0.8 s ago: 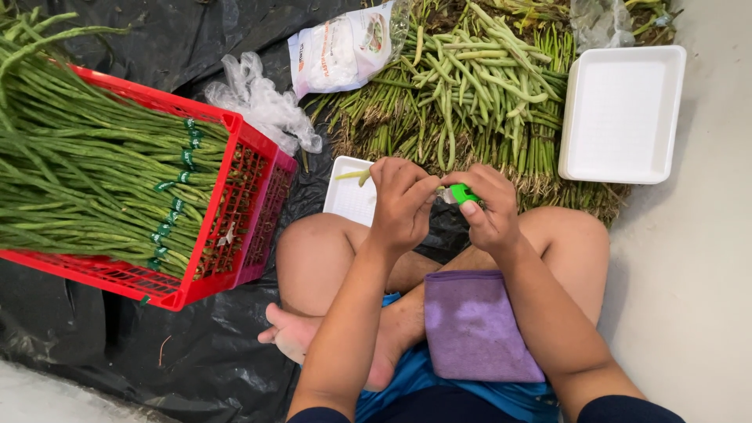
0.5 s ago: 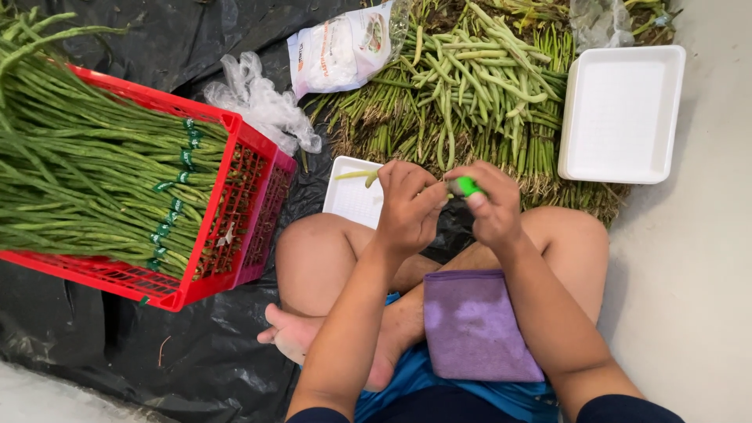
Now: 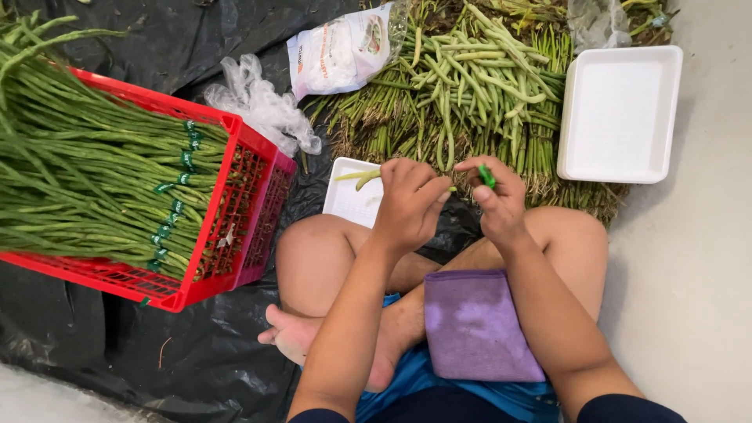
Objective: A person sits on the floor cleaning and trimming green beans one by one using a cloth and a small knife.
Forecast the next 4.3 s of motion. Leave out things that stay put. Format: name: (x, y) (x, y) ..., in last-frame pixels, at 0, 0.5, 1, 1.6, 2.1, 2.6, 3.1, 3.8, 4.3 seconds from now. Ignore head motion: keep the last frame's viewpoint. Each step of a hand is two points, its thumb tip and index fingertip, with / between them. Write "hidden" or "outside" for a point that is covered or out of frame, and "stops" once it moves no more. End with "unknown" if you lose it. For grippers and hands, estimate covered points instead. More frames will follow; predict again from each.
green utility knife: (485, 176) (484, 180) (477, 176) (478, 169) (488, 159) (524, 134) (504, 144) (438, 184) (461, 152)
left hand: (450, 186)/(450, 189) (447, 174)/(448, 178) (451, 174)/(444, 179) (450, 175)/(442, 184) (447, 174)/(439, 185) (455, 179)/(447, 187) (418, 160)/(435, 165) (357, 153)/(368, 148) (394, 150)/(402, 139)
right hand: (477, 184)/(457, 167) (452, 177)/(449, 170) (454, 173)/(450, 168) (457, 176)/(455, 171) (471, 163)/(465, 163) (509, 144)/(507, 142) (488, 154)/(481, 143) (419, 204)/(419, 198) (447, 160)/(443, 159)

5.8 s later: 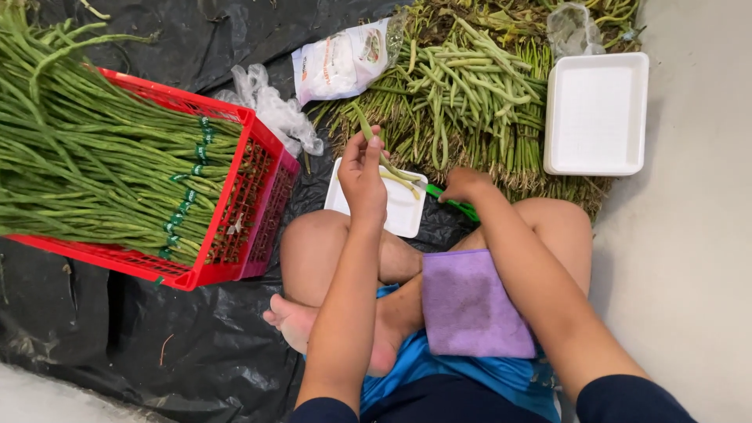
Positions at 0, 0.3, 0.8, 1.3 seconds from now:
green utility knife: (448, 199) (434, 190) (449, 151) (458, 129)
right hand: (443, 196)/(451, 194) (445, 193)/(454, 195) (463, 162)/(472, 172) (460, 157)/(478, 126)

